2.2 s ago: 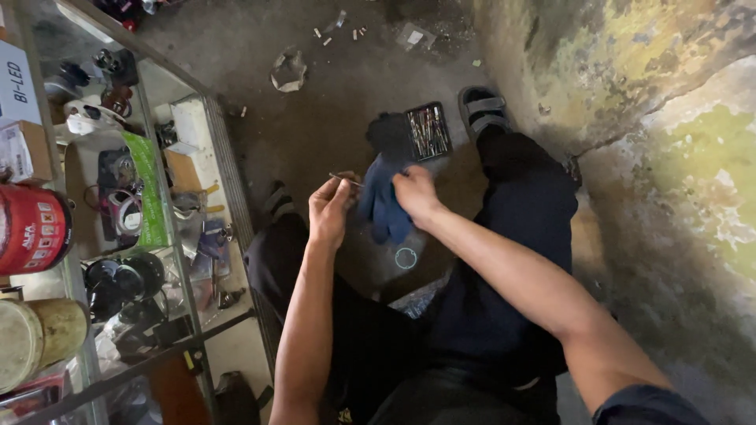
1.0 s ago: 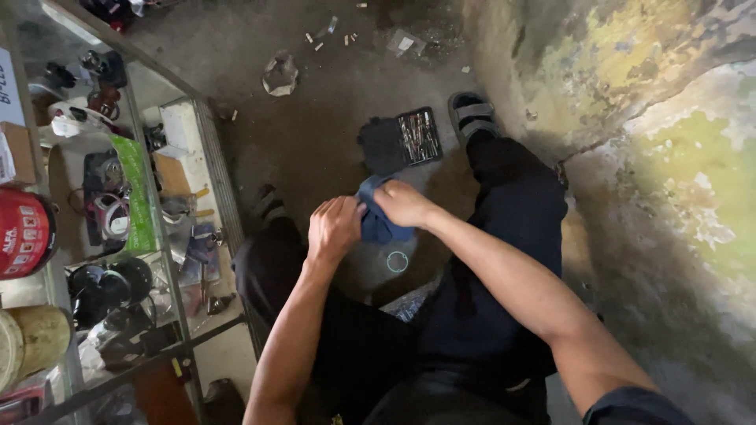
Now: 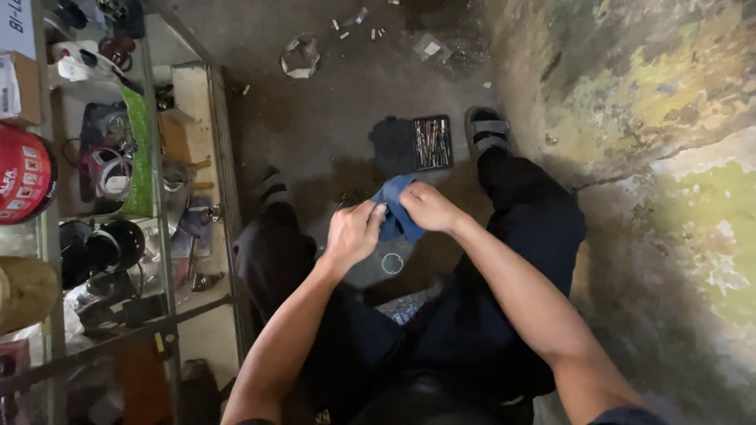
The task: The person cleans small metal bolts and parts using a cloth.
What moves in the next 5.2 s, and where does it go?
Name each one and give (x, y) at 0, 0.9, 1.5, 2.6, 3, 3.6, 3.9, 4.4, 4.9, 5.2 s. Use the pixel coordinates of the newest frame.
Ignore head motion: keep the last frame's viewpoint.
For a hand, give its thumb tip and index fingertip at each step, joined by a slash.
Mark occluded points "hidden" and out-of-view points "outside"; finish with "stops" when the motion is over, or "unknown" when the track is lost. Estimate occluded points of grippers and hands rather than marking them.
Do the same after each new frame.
blue cloth glove: (396, 209) (405, 188) (396, 197) (401, 180) (395, 177) (420, 170) (396, 199) (408, 195) (422, 183) (404, 180)
thin metal bolt: (381, 202) (385, 195) hidden (387, 184) (383, 184) (391, 190) (388, 201) (387, 194) (400, 191) (385, 197)
left hand: (384, 209)/(376, 216) (378, 198)/(376, 217) (383, 199)/(379, 202) (380, 190)/(392, 210) (377, 190)/(387, 207) (383, 195)/(392, 215) (383, 197)/(397, 215) (380, 196)/(386, 211) (388, 199)/(392, 221) (379, 197)/(383, 216)
right hand: (401, 196)/(409, 210) (410, 173)/(396, 180) (403, 188)/(397, 186) (407, 174)/(396, 178) (392, 193)/(388, 198) (420, 169)/(410, 165) (396, 190)/(396, 199) (403, 186)/(397, 188) (426, 170)/(416, 176) (403, 185)/(398, 179)

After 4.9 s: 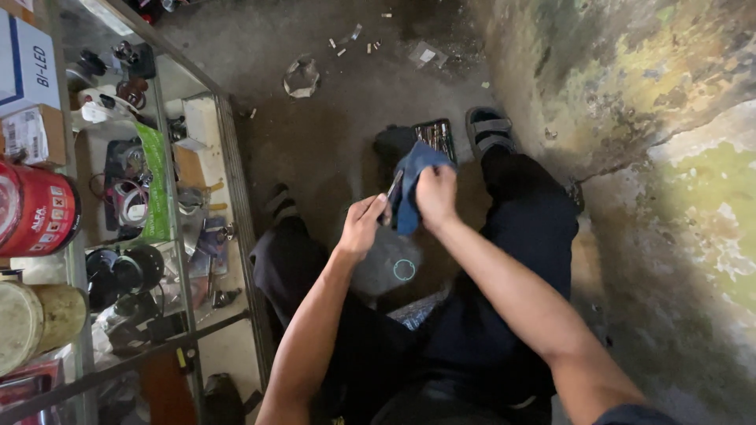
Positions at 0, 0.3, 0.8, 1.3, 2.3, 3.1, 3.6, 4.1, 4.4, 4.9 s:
blue cloth glove: (413, 177) (396, 175) (407, 180) (383, 197) (389, 209) (383, 202) (382, 191) (379, 196) (373, 186) (368, 177)
thin metal bolt: (392, 187) (378, 194) (380, 180) (358, 187) hidden (355, 186) (354, 189) (343, 183) (336, 178) (324, 173)
left hand: (382, 195)/(387, 217) (372, 194)/(378, 213) (372, 191)/(381, 210) (353, 185)/(365, 194) (364, 196)/(366, 189) (344, 185)/(344, 179) (341, 184)/(344, 189) (348, 183)/(347, 177) (342, 181)/(339, 170) (332, 176)/(336, 170)
right hand: (417, 164)/(407, 170) (395, 180)/(390, 174) (413, 175)/(404, 177) (392, 187)/(383, 186) (387, 198)/(378, 201) (386, 199)/(379, 203) (383, 199)/(380, 191) (381, 189)/(374, 179) (372, 182)/(365, 182) (373, 163)/(366, 171)

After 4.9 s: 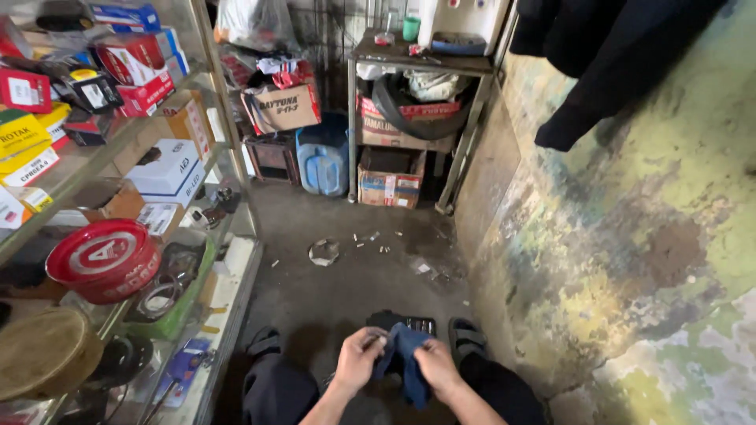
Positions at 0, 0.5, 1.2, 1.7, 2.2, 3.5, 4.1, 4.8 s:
blue cloth glove: (403, 360) (403, 373) (405, 367) (411, 366) (411, 375) (408, 381) stops
thin metal bolt: (378, 335) (392, 348) (395, 351) (397, 353) (399, 360) hidden hidden (382, 374)
left hand: (383, 341)/(387, 338) (393, 349)/(394, 342) (396, 350)/(396, 342) (400, 359)/(400, 353) (396, 361)/(397, 363) (393, 367)/(396, 362) (394, 374)/(398, 369) (400, 377)/(401, 368)
right hand: (412, 351)/(403, 354) (408, 356)/(401, 356) (415, 355)/(408, 358) (416, 360)/(416, 356) (421, 360)/(410, 359) (414, 378)/(410, 368) (413, 384)/(411, 381) (415, 384)/(411, 376)

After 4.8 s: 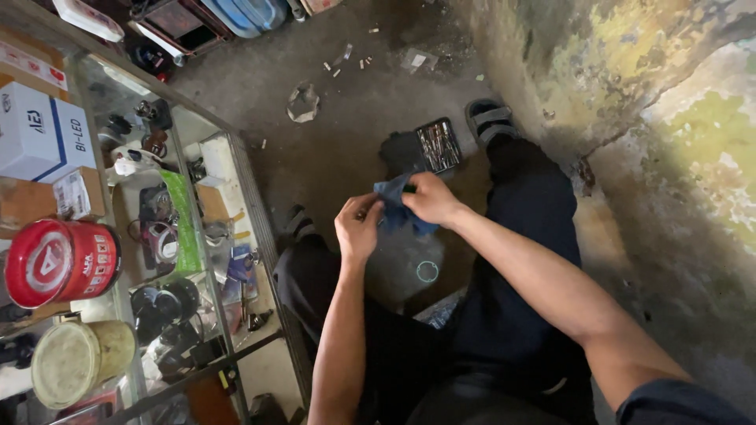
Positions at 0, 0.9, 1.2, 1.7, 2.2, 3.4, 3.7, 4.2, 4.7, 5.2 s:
blue cloth glove: (395, 201) (393, 202) (399, 181) (397, 204) (395, 201) (386, 209) (383, 198) (383, 199) (385, 201) (396, 181)
thin metal bolt: (364, 214) (367, 204) (368, 201) (376, 207) (375, 204) hidden hidden hidden hidden (379, 200)
left hand: (381, 204)/(377, 194) (363, 202)/(369, 210) (351, 202)/(360, 215) (359, 203)/(370, 214) (358, 202)/(367, 212) (364, 203)/(365, 198) (359, 203)/(361, 201) (357, 200)/(362, 208) (360, 203)/(369, 216) (371, 202)/(375, 215)
right hand: (399, 197)/(392, 193) (399, 201)/(392, 193) (403, 188)/(400, 183) (396, 203)/(390, 203) (391, 200)/(385, 201) (389, 207)/(383, 203) (385, 207)/(382, 199) (383, 205)/(378, 195) (386, 207)/(382, 202) (397, 184)/(397, 180)

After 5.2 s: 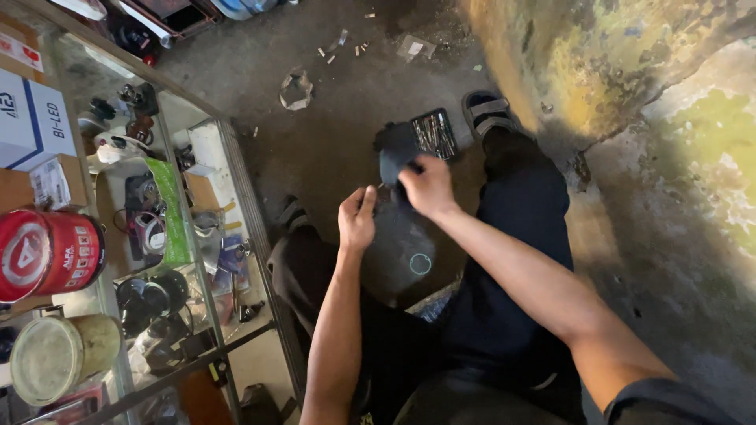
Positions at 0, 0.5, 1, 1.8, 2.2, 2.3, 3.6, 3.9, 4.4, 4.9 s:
blue cloth glove: (396, 169) (386, 182) (405, 171) (396, 188) (394, 187) (394, 185) (392, 189) (399, 189) (395, 177) (384, 190)
thin metal bolt: (378, 188) (375, 183) (373, 179) (374, 190) (375, 189) (375, 189) hidden (375, 185) (379, 178) (368, 200)
left hand: (370, 190)/(374, 204) (370, 189)/(372, 204) (363, 187)/(372, 204) (361, 191)/(372, 202) (362, 191)/(374, 207) (364, 191)/(375, 208) (364, 189)/(363, 186) (372, 190)/(372, 186) (373, 193)/(382, 196) (377, 202)/(377, 201)
right hand: (397, 172)/(397, 168) (385, 181)/(383, 173) (408, 161)/(399, 160) (392, 185)/(383, 182) (391, 186)/(381, 184) (390, 185)/(381, 182) (396, 179)/(390, 173) (401, 174)/(392, 170) (399, 163)/(390, 165) (382, 190)/(377, 190)

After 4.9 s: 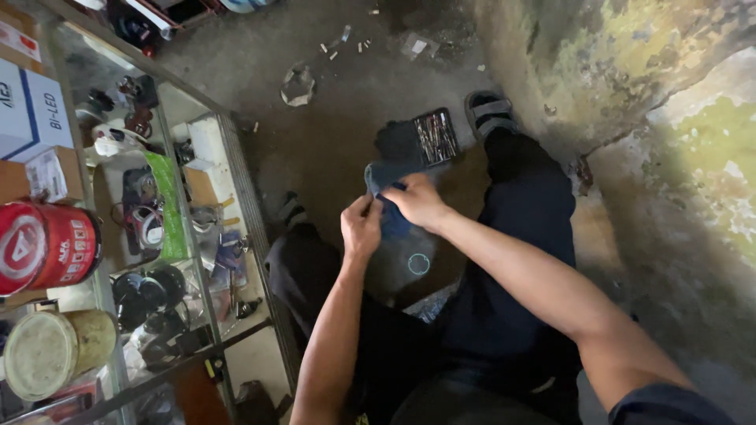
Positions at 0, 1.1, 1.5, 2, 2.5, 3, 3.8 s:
blue cloth glove: (387, 189) (393, 209) (395, 212) (389, 194) (387, 217) (377, 203) (377, 209)
thin metal bolt: (371, 198) (360, 199) (368, 196) (369, 200) (357, 203) (357, 201) (352, 196)
left hand: (379, 201)/(379, 200) (364, 203)/(361, 195) (370, 204)/(373, 192) (355, 196)/(360, 193) (352, 198)/(357, 195) (357, 200)/(356, 200) (358, 201)/(354, 193)
right hand: (385, 189)/(380, 189) (393, 207)/(385, 211) (389, 210)/(380, 212) (390, 191)/(384, 192) (381, 208)/(378, 204) stops

